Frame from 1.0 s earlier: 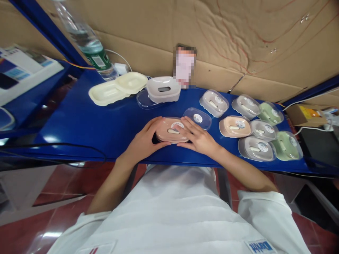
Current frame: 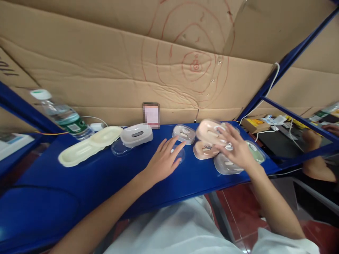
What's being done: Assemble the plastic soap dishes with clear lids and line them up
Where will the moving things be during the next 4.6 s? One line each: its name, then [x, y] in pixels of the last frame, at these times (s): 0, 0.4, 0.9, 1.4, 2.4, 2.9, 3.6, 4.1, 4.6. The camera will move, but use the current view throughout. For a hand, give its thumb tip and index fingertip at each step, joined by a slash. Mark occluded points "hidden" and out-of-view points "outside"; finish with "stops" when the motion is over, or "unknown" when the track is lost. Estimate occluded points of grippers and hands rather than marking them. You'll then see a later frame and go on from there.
peach soap dish: [213, 133] [223, 129] stops
clear lid with sticker: [214, 131] [224, 128] stops
clear lid with sticker: [177, 153] [175, 158] [161, 159] [161, 160] [157, 157] [159, 157] [165, 152] stops
gray slotted soap dish: [137, 133] [137, 133] [137, 133] [137, 133] [141, 135] [106, 123] [112, 129] [105, 132] [112, 131]
cream soap dish base: [106, 136] [106, 136] [106, 136] [106, 136] [106, 136] [106, 136] hidden hidden [116, 137]
gray soap dish with clear lid: [184, 134] [184, 134] [180, 136] [176, 134] stops
left hand: [179, 157]/[184, 143] [182, 152]/[185, 139] [158, 169]/[163, 156] [159, 172]/[164, 157] [144, 147]/[145, 141] [112, 133]/[109, 125] [115, 136]/[115, 130] [110, 142]/[112, 133] [108, 136]/[110, 130]
right hand: [216, 146]/[217, 129] [224, 135]/[228, 125] [185, 144]/[182, 131] [177, 141]/[168, 128] [160, 167]/[154, 155] [161, 167]/[158, 153] [160, 161]/[154, 153] stops

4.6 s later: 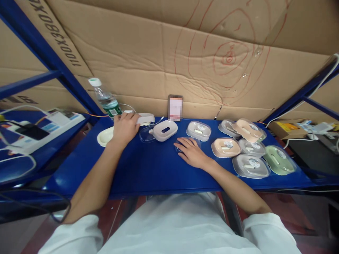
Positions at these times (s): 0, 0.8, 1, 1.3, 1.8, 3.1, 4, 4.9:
clear lid with sticker: [188, 145] [188, 145] [188, 145] [188, 145] [188, 145] [182, 146] [180, 147] [195, 130]
gray slotted soap dish: [141, 119] [143, 110] [164, 124] [167, 135] [180, 137] [182, 148] [180, 149] [195, 131]
cream soap dish base: [144, 123] [147, 117] [176, 127] [180, 133] [175, 145] hidden hidden hidden
left hand: [138, 122]/[139, 117] [144, 123]/[144, 116] [165, 132]/[161, 126] [174, 137]/[172, 131] [175, 149]/[178, 135] [177, 157]/[178, 139] [150, 127]/[152, 125] [164, 142]/[167, 140]
right hand: [179, 153]/[174, 144] [179, 155]/[173, 141] [176, 150]/[188, 124] [181, 142]/[195, 122] [182, 144]/[187, 127] [184, 157]/[178, 147] [185, 157]/[182, 143] [204, 155]/[192, 152]

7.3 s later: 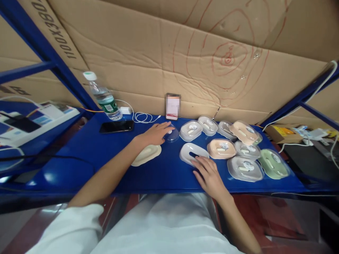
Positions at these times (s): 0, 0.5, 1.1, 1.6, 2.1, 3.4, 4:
gray slotted soap dish: [194, 155] [194, 154] [187, 157] [175, 162] [166, 148] [174, 149] [147, 136]
cream soap dish base: [146, 155] [146, 155] [177, 165] [175, 174] hidden hidden hidden
clear lid with sticker: [169, 134] [155, 130] [147, 132] [147, 132] [149, 131] [174, 147] [147, 134]
left hand: [161, 138]/[173, 128] [160, 135]/[154, 128] [179, 175]/[177, 149] [169, 177]/[174, 160] [156, 136]/[153, 124] [170, 159]/[175, 143] [146, 143]/[146, 131]
right hand: [197, 172]/[192, 162] [199, 172]/[192, 162] [197, 171]/[188, 163] [183, 175]/[175, 172] [186, 171]/[178, 160] [184, 171]/[184, 152] [184, 171]/[182, 159]

